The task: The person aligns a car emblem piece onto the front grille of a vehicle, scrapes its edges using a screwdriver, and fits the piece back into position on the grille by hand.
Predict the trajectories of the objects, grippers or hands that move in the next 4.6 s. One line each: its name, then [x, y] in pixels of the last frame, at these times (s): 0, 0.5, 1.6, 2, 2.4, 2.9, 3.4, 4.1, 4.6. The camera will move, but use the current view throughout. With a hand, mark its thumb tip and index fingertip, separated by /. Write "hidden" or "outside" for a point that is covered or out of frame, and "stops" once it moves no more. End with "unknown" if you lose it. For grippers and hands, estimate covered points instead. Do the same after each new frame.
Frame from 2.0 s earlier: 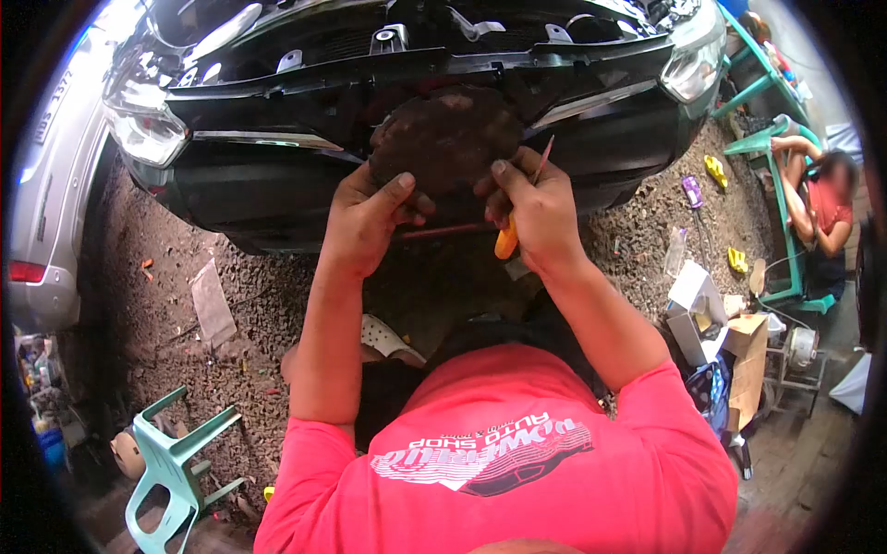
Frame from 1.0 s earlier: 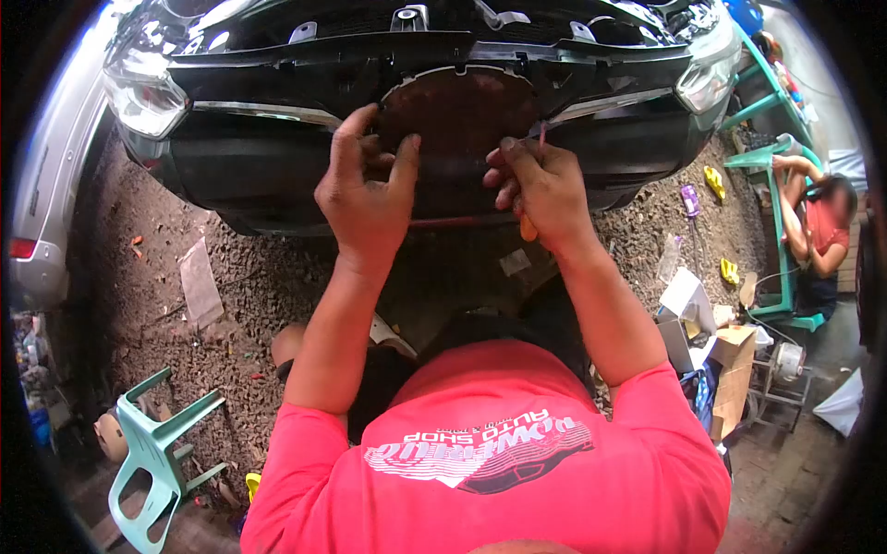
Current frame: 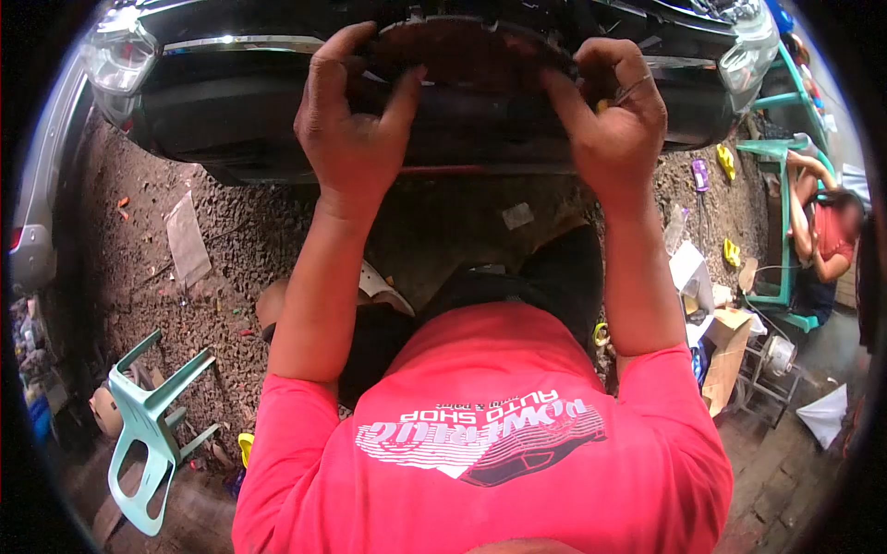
dark oval emblem plate: [464, 53] [539, 119] [487, 46] [474, 37] [474, 60] [460, 167] [416, 220] [362, 203] [414, 208]
yellow-handled screwdriver: [607, 104] [605, 214] [613, 100] [608, 80] [601, 97] [636, 163] hidden hidden hidden
left hand: [416, 72]/[361, 32] [536, 229]/[527, 101] [440, 107]/[404, 66] [449, 120]/[417, 53] [465, 143]/[410, 82] [423, 201]/[442, 182] [394, 244]/[397, 224] [371, 226]/[366, 213] [398, 239]/[397, 216]
right hand: [557, 76]/[577, 58] [571, 189]/[579, 147] [572, 58]/[584, 52] [564, 53]/[586, 40] [563, 62]/[576, 35] [592, 147]/[587, 91] unknown

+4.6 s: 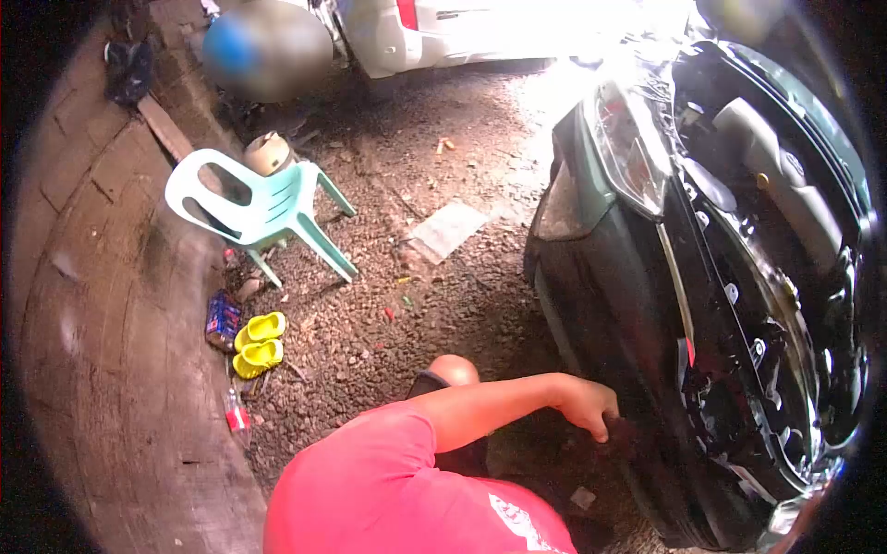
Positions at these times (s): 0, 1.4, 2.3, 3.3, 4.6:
dark oval emblem plate: [618, 438] [657, 452] [646, 436] [659, 401] [716, 415]
left hand: [600, 440]/[604, 430] [643, 457]/[672, 430] [649, 430]/[657, 417] [640, 389]/[656, 365] [698, 395]/[694, 376]

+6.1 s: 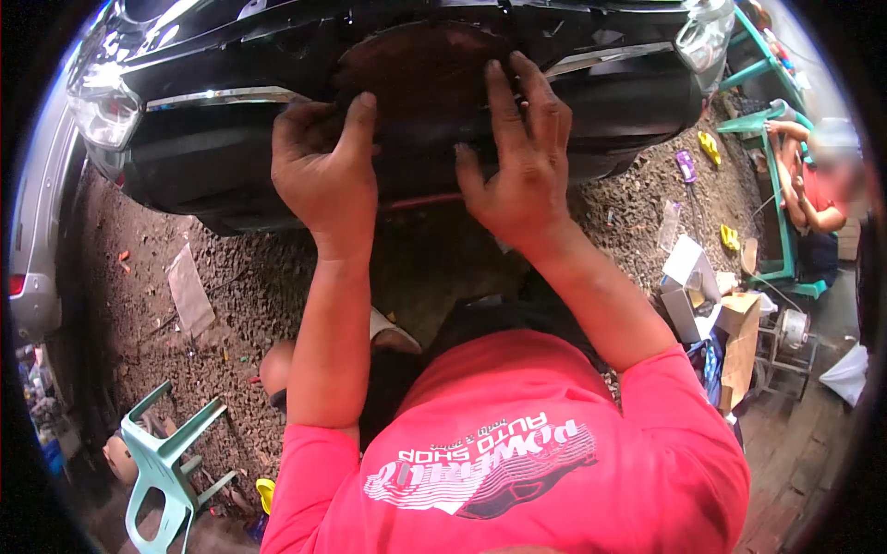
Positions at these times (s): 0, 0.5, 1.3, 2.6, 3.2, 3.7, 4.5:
left hand: [367, 95]/[335, 107] [366, 101]/[330, 105] [360, 116]/[325, 106] [390, 115]/[340, 81] [413, 126]/[343, 78] [429, 140]/[336, 83] [430, 145]/[346, 82]
right hand: [473, 149]/[495, 68] [474, 155]/[507, 65] [477, 157]/[525, 58] [476, 138]/[519, 45] [457, 142]/[495, 52] [454, 140]/[491, 50] [465, 140]/[505, 55]

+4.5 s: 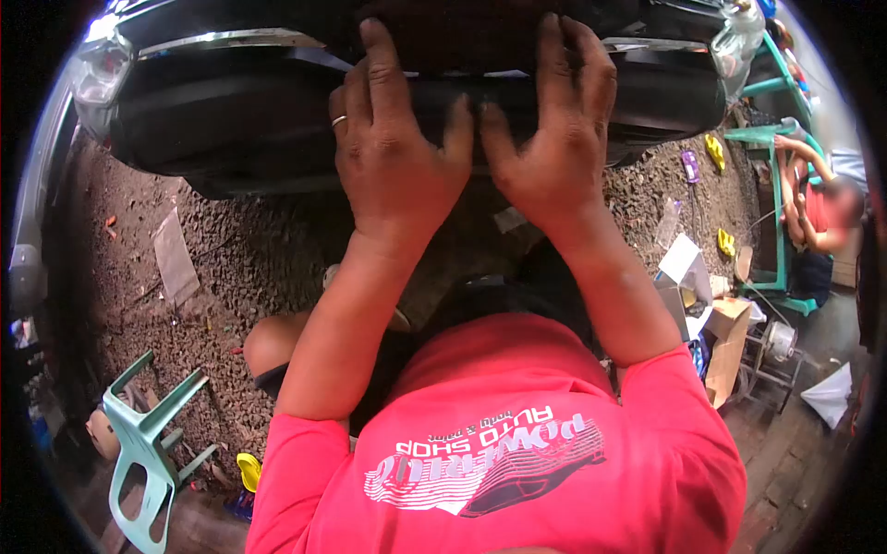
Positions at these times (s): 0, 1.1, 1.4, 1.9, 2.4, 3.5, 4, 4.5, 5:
left hand: [454, 108]/[371, 24] [469, 101]/[387, 16] [467, 103]/[385, 18] [468, 102]/[390, 17] [469, 104]/[395, 18] [448, 94]/[374, 19] stops
right hand: [495, 106]/[554, 22] [501, 113]/[565, 36] [515, 117]/[574, 44] [512, 122]/[572, 38] [518, 126]/[568, 44] [503, 124]/[554, 28] [502, 120]/[556, 25] [510, 114]/[560, 25] [544, 88]/[576, 19]

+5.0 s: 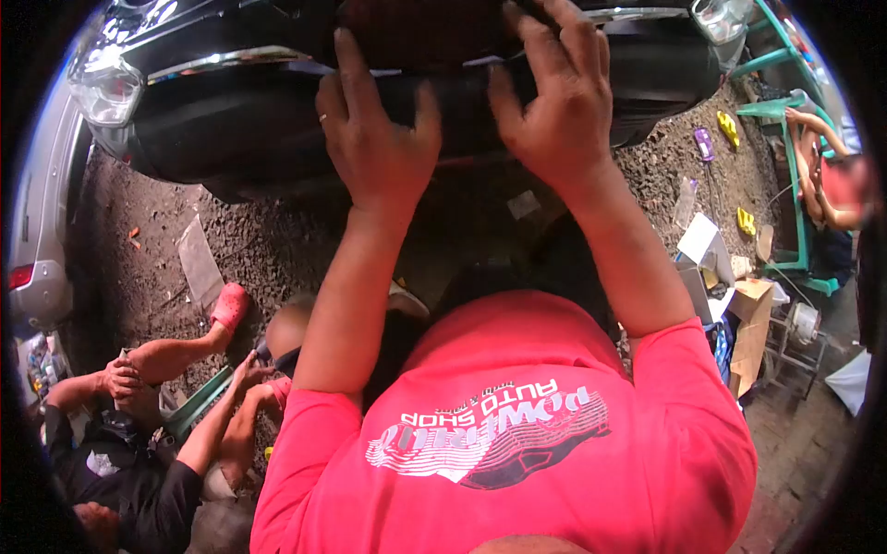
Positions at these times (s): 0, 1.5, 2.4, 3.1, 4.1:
dark oval emblem plate: [427, 30] [415, 63] [396, 30] [426, 34] [445, 21]
left hand: [422, 89]/[343, 33] [329, 69]/[273, 32] [356, 59]/[217, 25] [353, 51]/[231, 11] [399, 27]/outside
right hand: [507, 68]/outside [509, 20]/outside [408, 28]/outside [493, 15]/outside outside

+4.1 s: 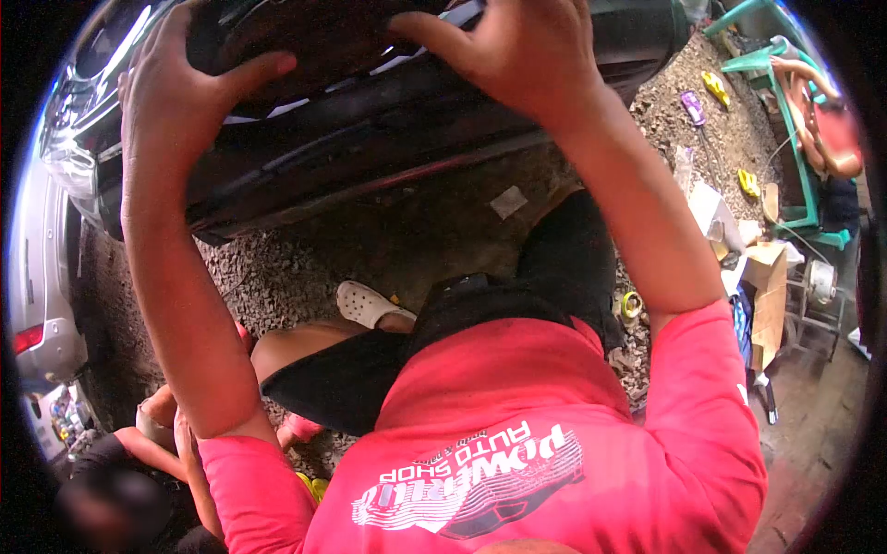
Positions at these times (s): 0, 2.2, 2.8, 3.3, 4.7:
dark oval emblem plate: [316, 39] [331, 34] [323, 26] [318, 23] [280, 53]
left hand: [283, 59]/outside [405, 97]/[351, 37] [398, 82]/[352, 41] [398, 76]/[386, 42] [364, 113]/[347, 89]

